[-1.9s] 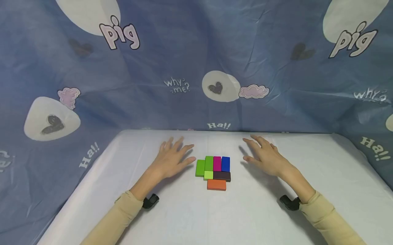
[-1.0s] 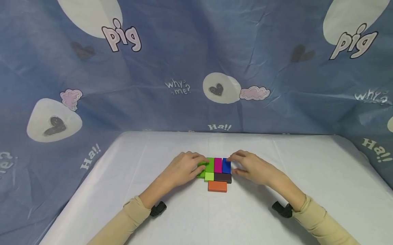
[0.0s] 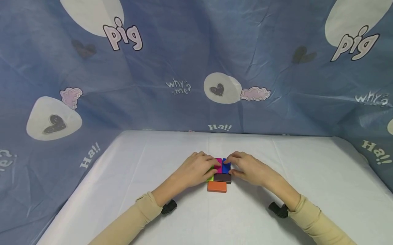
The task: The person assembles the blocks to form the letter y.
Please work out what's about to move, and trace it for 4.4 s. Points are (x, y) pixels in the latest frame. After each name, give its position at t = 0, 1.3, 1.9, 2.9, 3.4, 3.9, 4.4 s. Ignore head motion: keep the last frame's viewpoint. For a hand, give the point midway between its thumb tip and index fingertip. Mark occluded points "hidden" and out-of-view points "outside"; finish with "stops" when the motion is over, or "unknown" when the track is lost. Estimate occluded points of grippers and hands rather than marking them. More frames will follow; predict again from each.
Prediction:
blue block: (226, 166) (229, 164) (229, 164) (234, 162) (238, 157) (242, 152) (245, 148)
left hand: (214, 169) (217, 167) (218, 166) (220, 167) stops
right hand: (223, 168) (226, 167) (226, 166) (229, 163) (234, 158) (238, 152) (241, 149)

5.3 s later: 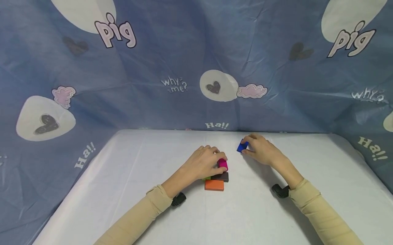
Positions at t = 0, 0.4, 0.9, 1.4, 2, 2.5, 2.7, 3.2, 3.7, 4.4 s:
magenta block: (223, 165) (225, 165) (228, 166) (232, 163) (235, 161) (236, 158) stops
left hand: (222, 165) (224, 166) (228, 167) (227, 166) (228, 166) (230, 163) (231, 163) (231, 163) (228, 161) (212, 166)

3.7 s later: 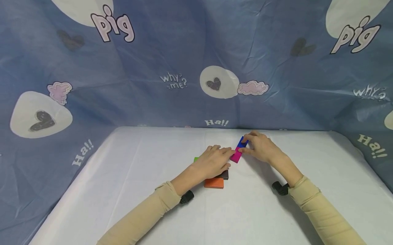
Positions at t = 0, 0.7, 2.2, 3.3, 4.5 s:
left hand: (228, 159) (212, 164) (202, 176) (203, 181) (204, 174)

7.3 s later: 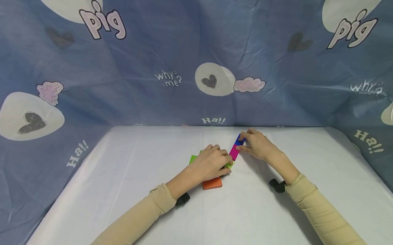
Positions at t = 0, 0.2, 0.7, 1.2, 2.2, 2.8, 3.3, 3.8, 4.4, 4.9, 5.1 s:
left hand: (227, 168) (227, 169) (228, 168) (227, 167) (221, 168) (217, 168) (218, 170) (217, 168) (214, 168) (211, 171) (211, 167)

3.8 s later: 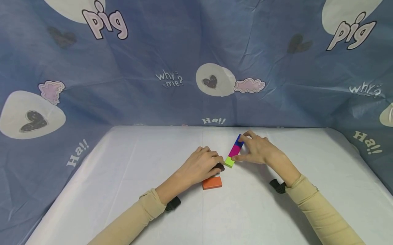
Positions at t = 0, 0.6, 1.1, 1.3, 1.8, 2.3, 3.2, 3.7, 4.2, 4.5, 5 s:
dark brown block: (218, 168) (216, 167) (215, 167) (215, 165) (215, 163) (217, 158) (219, 153) (221, 151) stops
left hand: (217, 168) (214, 168) (211, 171) (211, 167) (209, 169) (210, 163) (213, 163) (215, 161) (217, 162) unknown

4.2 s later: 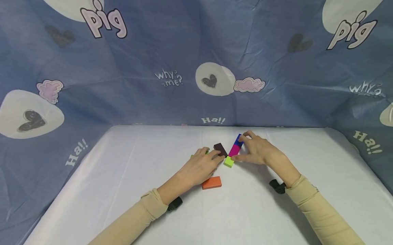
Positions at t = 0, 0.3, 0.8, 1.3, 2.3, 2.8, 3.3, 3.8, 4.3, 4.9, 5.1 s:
green rectangular block: (206, 152) (206, 152) (206, 152) (206, 152) (204, 159) (204, 159) (205, 158) (206, 154) (206, 146) (209, 140) (210, 140)

